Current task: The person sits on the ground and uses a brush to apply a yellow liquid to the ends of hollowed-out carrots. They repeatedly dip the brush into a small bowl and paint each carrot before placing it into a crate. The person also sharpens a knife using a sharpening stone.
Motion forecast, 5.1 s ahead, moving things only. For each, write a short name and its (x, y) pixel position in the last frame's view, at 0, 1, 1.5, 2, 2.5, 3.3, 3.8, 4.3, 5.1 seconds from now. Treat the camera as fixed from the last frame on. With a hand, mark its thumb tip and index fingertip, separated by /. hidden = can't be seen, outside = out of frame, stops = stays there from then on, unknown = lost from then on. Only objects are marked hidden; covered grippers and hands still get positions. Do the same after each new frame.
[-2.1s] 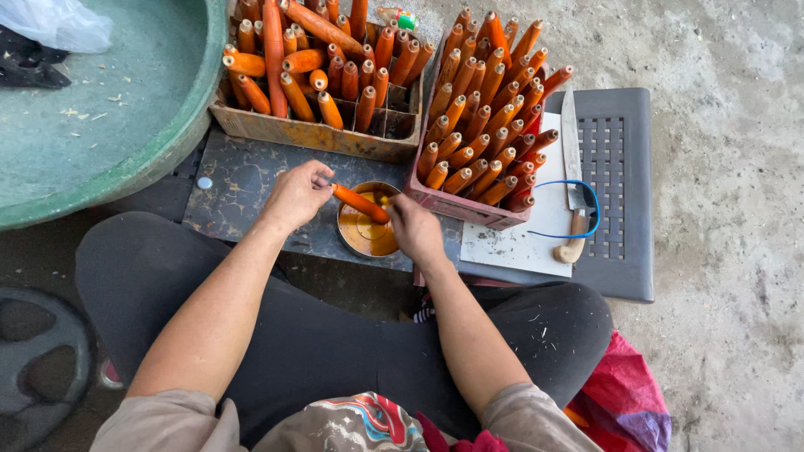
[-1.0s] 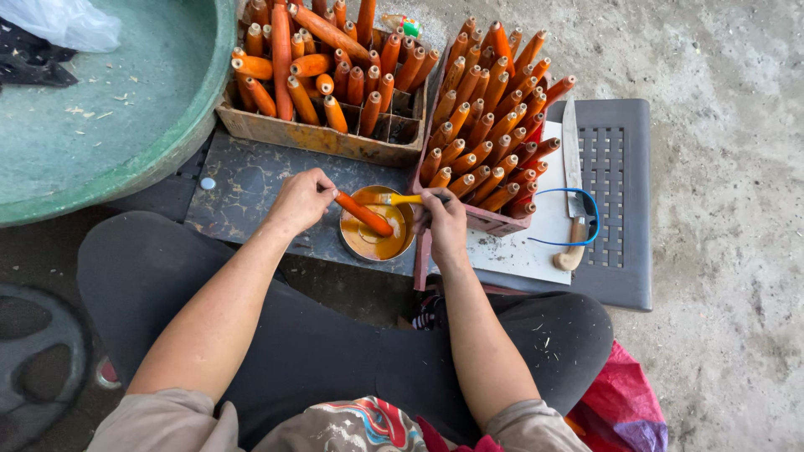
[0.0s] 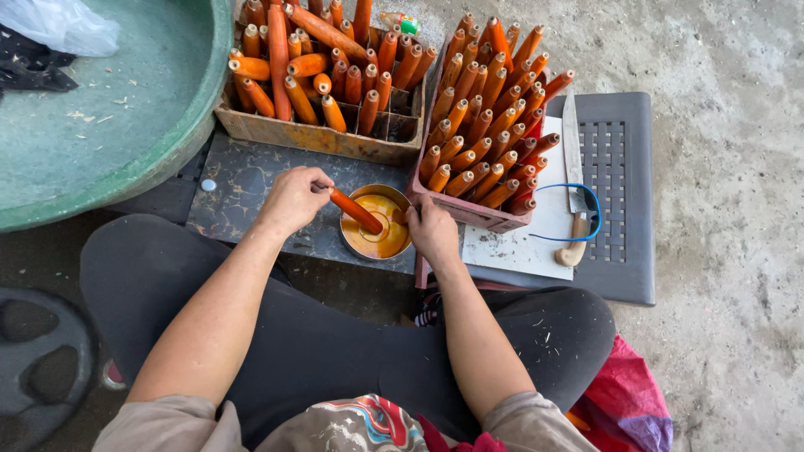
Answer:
yellow-handled paintbrush: (403, 216) (388, 205) (397, 222) (388, 194) (386, 220) (398, 233) (411, 230) (406, 227) (389, 202)
orange carrot-shaped stick: (356, 211) (357, 212) (354, 215) (354, 222) (351, 220) (420, 109) (509, 83) hidden hidden
orange carrot-shaped stick: (325, 33) (325, 33) (325, 33) (325, 33) (325, 33) (325, 33) (325, 33) (325, 33) (339, 20)
left hand: (329, 191)/(330, 186) (328, 192)/(324, 189) (325, 194)/(326, 191) (329, 193)/(324, 192) (322, 190)/(318, 186) (390, 80)/(382, 74) (512, 69)/(510, 65) (383, 80)/(380, 61) outside
right hand: (410, 208)/(416, 207) (414, 196)/(408, 199) (407, 210)/(412, 208) (421, 189)/(416, 191) (407, 209)/(406, 211) (400, 221)/(405, 218) (415, 220)/(420, 216) (420, 214)/(423, 212) (397, 197)/(400, 196)

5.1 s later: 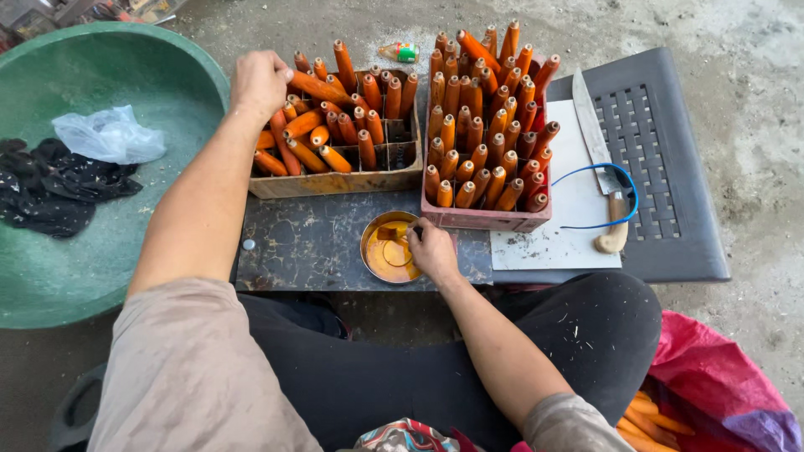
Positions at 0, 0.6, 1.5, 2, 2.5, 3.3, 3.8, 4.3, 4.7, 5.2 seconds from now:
yellow-handled paintbrush: (402, 232) (380, 251) (391, 221) (392, 228) (421, 244) (397, 228) (420, 244) (415, 233) (396, 213) (386, 224)
orange carrot-shaped stick: (317, 88) (336, 203) (374, 241) (376, 240) (374, 237) (371, 238) (372, 236) (369, 241) (370, 233) (371, 230)
left hand: (287, 70)/(283, 69) (284, 192)/(283, 193) (336, 232)/(336, 226) (339, 231)/(337, 232) (337, 226)/(334, 225) stops
right hand: (407, 226)/(412, 224) (387, 259)/(386, 250) (417, 209)/(411, 214) (415, 218)/(410, 222) (427, 228)/(434, 226) (413, 218)/(408, 222) (425, 223)/(429, 218) (420, 220)/(427, 216) (423, 204)/(418, 208) (411, 216)/(406, 219)

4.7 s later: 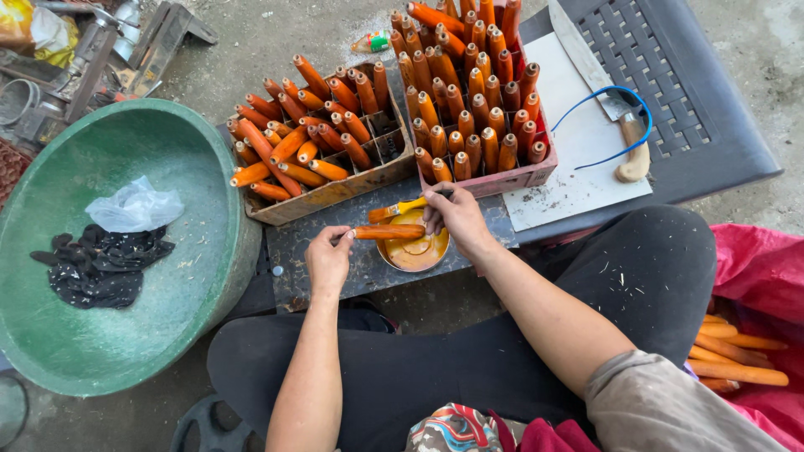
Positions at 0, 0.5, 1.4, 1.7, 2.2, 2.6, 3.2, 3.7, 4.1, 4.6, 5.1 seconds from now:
yellow-handled paintbrush: (404, 207) (400, 219) (423, 212) (397, 219) (423, 222) (436, 216) (404, 215) (414, 225) (437, 220) (404, 215) (420, 222)
right hand: (428, 191)/(424, 196) (422, 205)/(419, 209) (431, 200)/(433, 200) (421, 203)/(417, 207) (440, 209)/(438, 212) (440, 213)/(448, 207) (427, 202)/(424, 206) (432, 212)/(431, 214) (441, 220)/(449, 213) (431, 200)/(428, 204) (431, 214)/(430, 215)

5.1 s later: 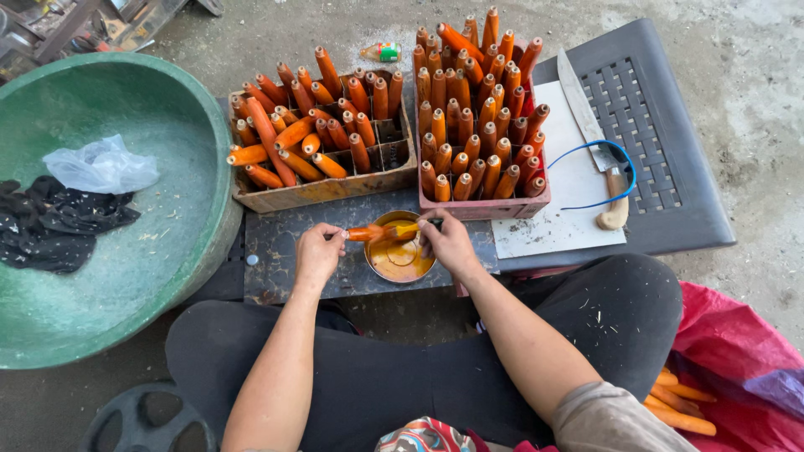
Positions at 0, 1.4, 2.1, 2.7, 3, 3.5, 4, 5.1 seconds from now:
yellow-handled paintbrush: (410, 229) (412, 232) (415, 237) (419, 247) (415, 244) (407, 242) (393, 248) (389, 263)
orange carrot-shaped stick: (379, 234) (381, 242) (403, 186) (490, 110) hidden hidden hidden hidden
orange carrot-shaped stick: (295, 133) (295, 133) (295, 133) (295, 133) (295, 133) (294, 143) (329, 202) (358, 235)
left hand: (345, 231)/(343, 234) (345, 237)/(338, 235) (388, 173)/(380, 167) (487, 111)/(488, 105) (401, 155)/(400, 128) (282, 141)/(273, 145) (284, 195)/(286, 196) (333, 225)/(329, 221)
right hand: (422, 221)/(420, 223) (424, 220)/(423, 225) (416, 231)/(422, 228) (419, 238)/(426, 233) (420, 232)/(426, 231) (418, 230)/(423, 231) (404, 258)/(400, 248) (396, 258)/(395, 252)

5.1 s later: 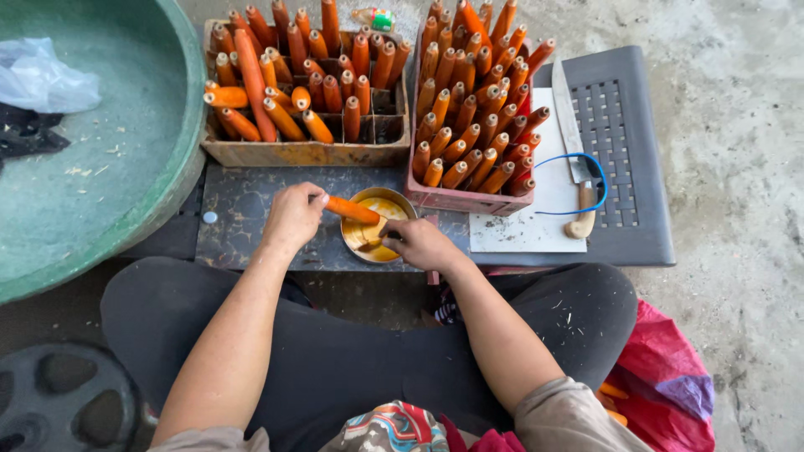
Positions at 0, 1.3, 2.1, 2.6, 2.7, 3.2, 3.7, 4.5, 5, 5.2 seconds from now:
yellow-handled paintbrush: (377, 244) (403, 213) (385, 198) (401, 210) (389, 202) (412, 229) (392, 214) (378, 202) (378, 211) (391, 216)
orange carrot-shaped stick: (350, 210) (362, 213) (371, 219) (371, 222) (373, 223) (369, 223) (367, 227) (367, 221) stops
left hand: (326, 194)/(320, 189) (327, 200)/(325, 204) (338, 208)/(334, 211) (340, 209)/(335, 211) (340, 210)/(335, 212) (331, 207)/(330, 209) stops
right hand: (386, 241)/(384, 234) (423, 201)/(426, 205) (420, 189)/(413, 193) (423, 192)/(423, 198) (419, 193)/(415, 196) (420, 209)/(429, 208) (402, 204)/(408, 206) (410, 193)/(407, 200) (400, 202)/(401, 206) (412, 204)/(415, 208)

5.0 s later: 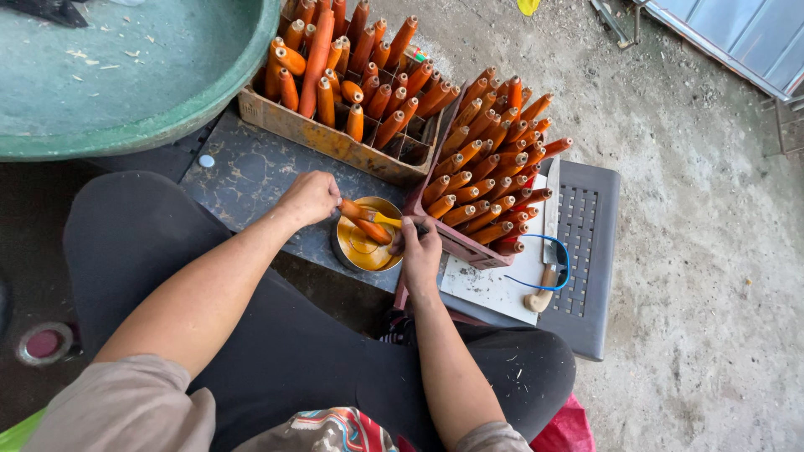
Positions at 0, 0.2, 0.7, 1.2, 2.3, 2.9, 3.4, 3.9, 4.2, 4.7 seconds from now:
yellow-handled paintbrush: (383, 218) (390, 228) (396, 232) (387, 230) (403, 241) (395, 219) (386, 216) (394, 225) (404, 236) (395, 216)
orange carrot-shaped stick: (364, 222) (363, 223) (366, 225) (363, 226) (364, 220) (362, 215) (367, 219) (368, 218) (368, 216) (359, 202)
left hand: (338, 198)/(336, 202) (337, 199)/(335, 201) (338, 202)/(337, 200) (337, 202)/(336, 200) (338, 202)/(336, 199) (336, 196)/(337, 192) (342, 202)/(340, 196) (340, 199)/(338, 195) (340, 196)/(336, 191) (335, 184)/(328, 179)
right hand: (407, 219)/(404, 222) (414, 225)/(414, 230) (402, 226)/(409, 228) (411, 224)/(410, 230) (413, 231)/(421, 235) (413, 220)/(414, 222) (416, 216)/(413, 220) (414, 224)/(415, 228) (410, 231)/(420, 231) (402, 221)/(408, 218)

